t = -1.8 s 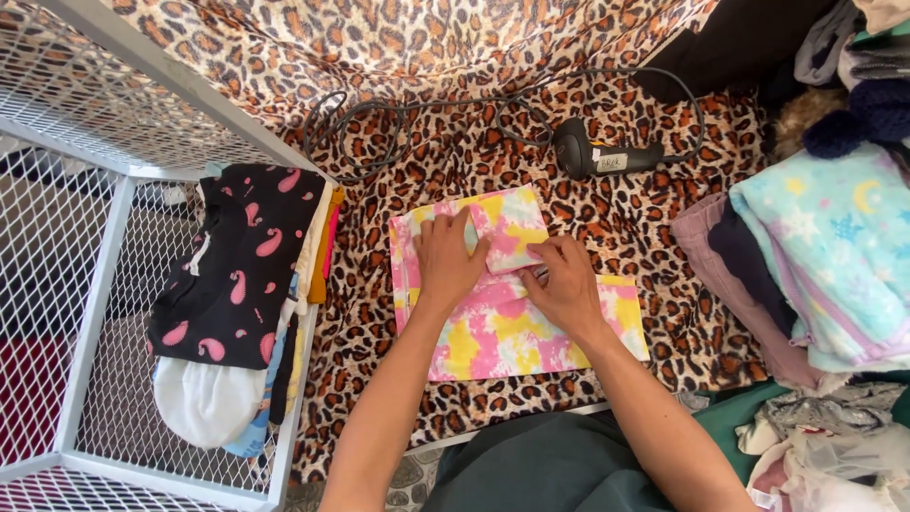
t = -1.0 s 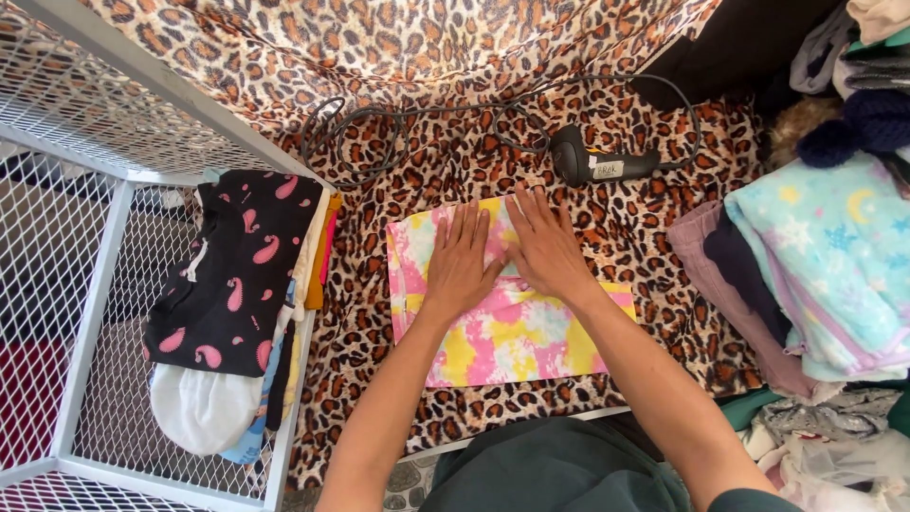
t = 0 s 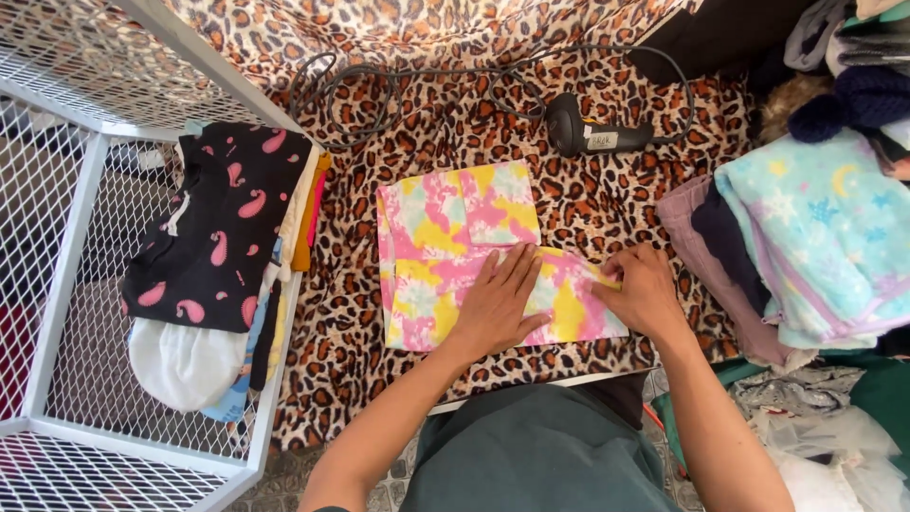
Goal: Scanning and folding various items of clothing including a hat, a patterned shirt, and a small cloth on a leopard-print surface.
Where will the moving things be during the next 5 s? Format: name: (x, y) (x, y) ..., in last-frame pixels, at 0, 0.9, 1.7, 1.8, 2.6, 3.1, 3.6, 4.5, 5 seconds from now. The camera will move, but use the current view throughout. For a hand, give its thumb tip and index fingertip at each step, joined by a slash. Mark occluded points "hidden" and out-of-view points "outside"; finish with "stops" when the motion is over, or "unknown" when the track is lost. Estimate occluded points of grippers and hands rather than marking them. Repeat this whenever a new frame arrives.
pink and yellow tie-dye garment: (486, 266) (461, 253) (462, 253) (463, 254) stops
left hand: (550, 318)/(540, 260) (483, 273)/(485, 251) (509, 297)/(513, 263) (514, 315)/(512, 262) (481, 239)/(480, 229) (485, 219)/(487, 179) (488, 222)/(483, 175) (487, 226)/(477, 181) (454, 335)/(451, 330)
right hand: (593, 288)/(609, 268) (522, 332)/(529, 322) (504, 321)/(522, 266) (498, 331)/(521, 265) (506, 266)/(510, 232) (492, 212)/(499, 170) (484, 213)/(508, 161) (496, 210)/(514, 162) (525, 313)/(548, 296)

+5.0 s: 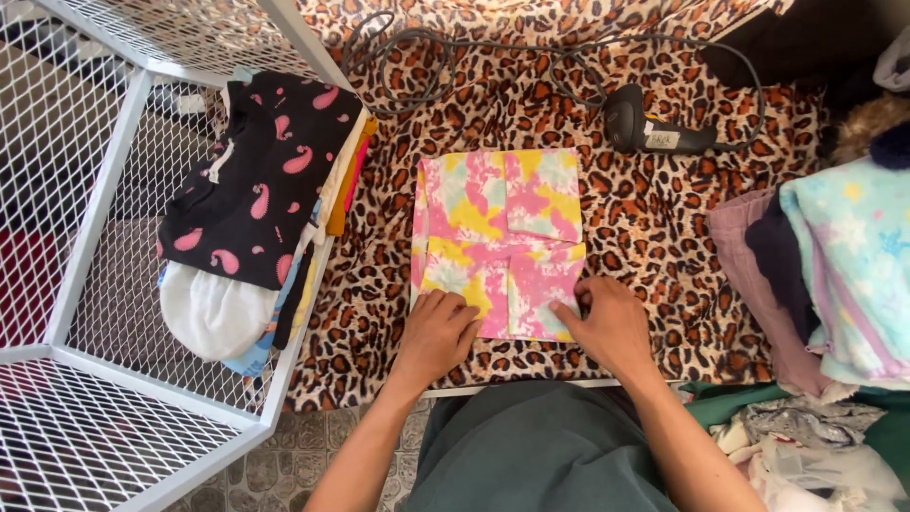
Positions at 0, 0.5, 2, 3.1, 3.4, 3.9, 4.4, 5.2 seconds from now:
pink and yellow tie-dye garment: (498, 245) (499, 247) (548, 198) (555, 220) (553, 231) stops
left hand: (479, 319)/(475, 314) (421, 326)/(430, 315) (443, 220)/(460, 214) (478, 253)/(481, 238) (479, 268)/(481, 261) (531, 233)/(524, 189) stops
right hand: (553, 307)/(579, 292) (577, 331)/(566, 323) (636, 238)/(627, 216) (617, 251)/(641, 223) (625, 257)/(643, 225) (523, 245)/(545, 199) (559, 228)/(597, 185) (540, 246)/(565, 203)

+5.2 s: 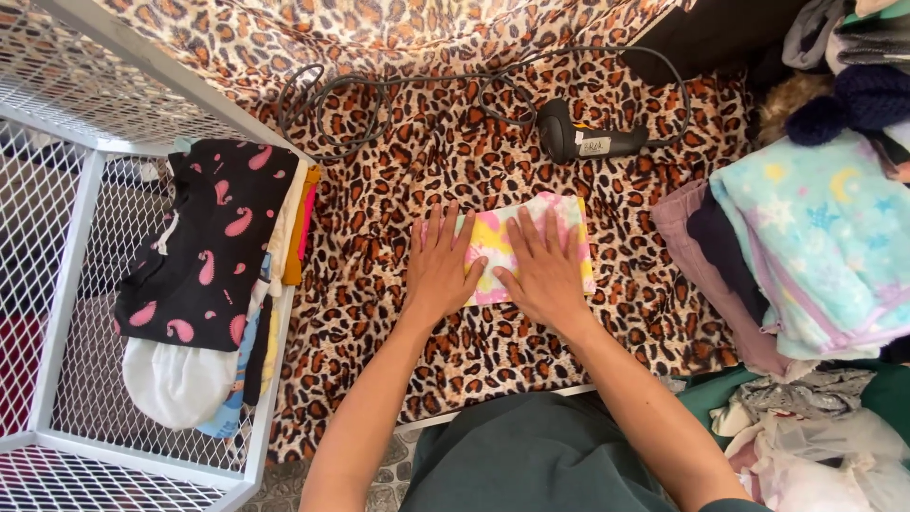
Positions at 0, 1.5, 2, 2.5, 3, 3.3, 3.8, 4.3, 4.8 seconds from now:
pink and yellow tie-dye garment: (505, 253) (558, 244) (538, 237) (486, 246) (493, 245) (489, 243) (491, 252) (484, 253) (485, 258)
black barcode scanner: (584, 138) (584, 138) (584, 138) (584, 138) (584, 138) (584, 138) (584, 138) (570, 136) (516, 224)
left hand: (485, 259)/(472, 215) (538, 214)/(534, 189) (499, 243)/(484, 237) (455, 273)/(449, 273) (457, 253)/(444, 246) (452, 243)/(438, 224) (449, 241)/(445, 226) (466, 272)/(454, 233) (467, 274)/(456, 237)
right hand: (494, 268)/(513, 222) (582, 267)/(617, 248) (578, 253)/(591, 225) (532, 253)/(541, 243) (525, 249)/(538, 239) (526, 257)/(540, 249) (533, 243)/(539, 231) (575, 168)/(577, 139) (519, 244)/(527, 237)

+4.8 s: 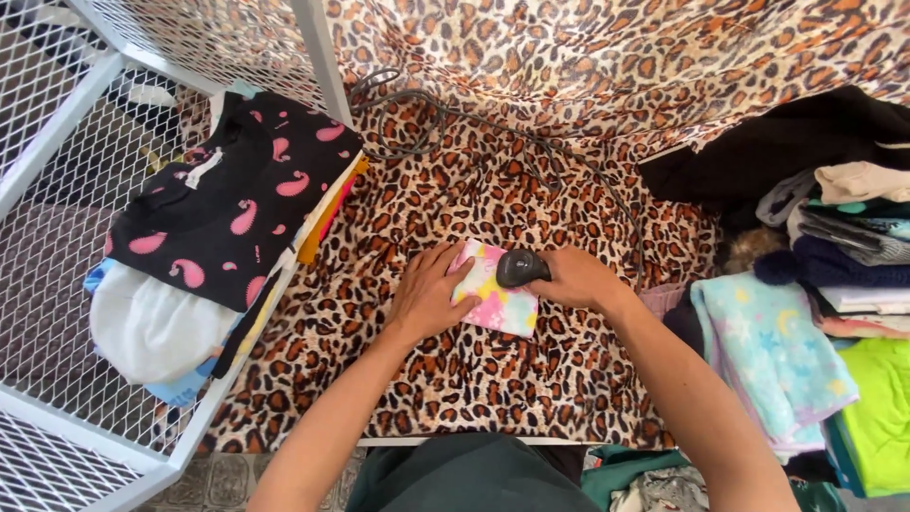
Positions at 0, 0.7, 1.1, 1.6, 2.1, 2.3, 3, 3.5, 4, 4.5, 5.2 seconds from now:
pink and yellow tie-dye garment: (495, 290) (510, 290) (512, 291) (468, 293) (233, 160) (251, 149) hidden hidden hidden hidden hidden
black barcode scanner: (530, 269) (578, 238) stops
bundle of clothes with lime green shorts: (877, 412) (877, 412) (877, 412) (877, 412) (877, 412) (877, 412) (877, 412) (877, 412) outside outside (859, 390)
left hand: (476, 300)/(471, 263) (481, 299)/(473, 260) (468, 320)/(479, 284) (419, 273)/(438, 253) (318, 225)/(276, 179) (330, 228)/(284, 184) (694, 325)/(744, 317) (743, 331)/(771, 294) (805, 421)/(813, 412) (805, 406)/(813, 402) (798, 339)/(777, 306)
right hand: (532, 286)/(535, 282) (515, 303)/(529, 258) (506, 326)/(504, 287) (501, 263)/(482, 250) (353, 171)/(304, 145) (367, 186)/(323, 153) (698, 354)/(752, 337) (719, 369)/(766, 356) (835, 437)/(879, 417) outside (769, 413)/(809, 402)

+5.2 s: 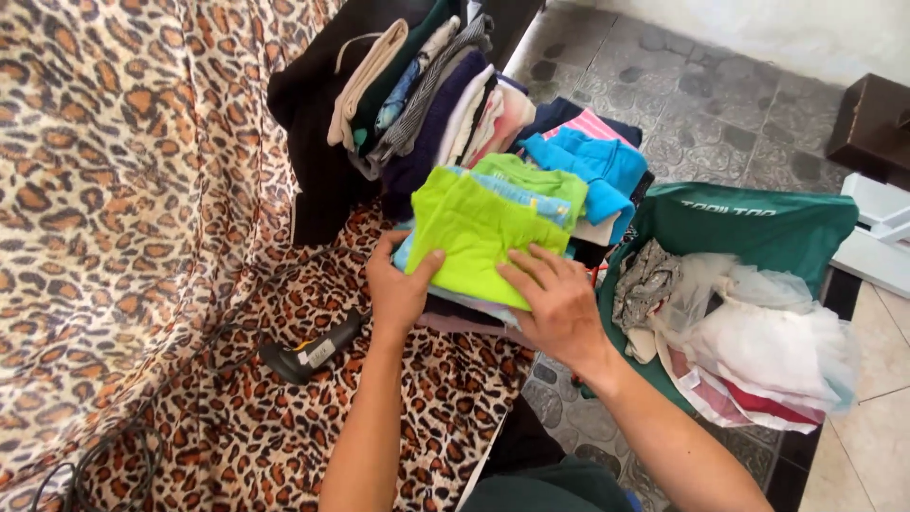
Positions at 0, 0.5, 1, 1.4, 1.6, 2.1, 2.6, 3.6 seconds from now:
bundle of clothes with lime green shorts: (492, 232) (485, 244) (485, 299) stops
bright blue folded garment: (594, 171) (594, 171) (610, 109) (507, 227) (490, 231) (491, 210) stops
small white top: (597, 229) (615, 160) (633, 90) (469, 273) (469, 273) (486, 252) (491, 245) (210, 480)
left hand: (441, 248)/(420, 237) (554, 237)/(541, 190) (556, 255)/(542, 205) (459, 228)/(422, 181) (462, 250)/(410, 191) (457, 247)/(445, 232) (462, 270)/(462, 262) outside/(202, 511)
right hand: (501, 296)/(499, 266) (580, 249)/(579, 190) (665, 127)/(662, 104) (494, 298)/(504, 238) (491, 293)/(519, 220) (506, 261)/(511, 233) (496, 284)/(496, 272) (295, 400)/(275, 406)

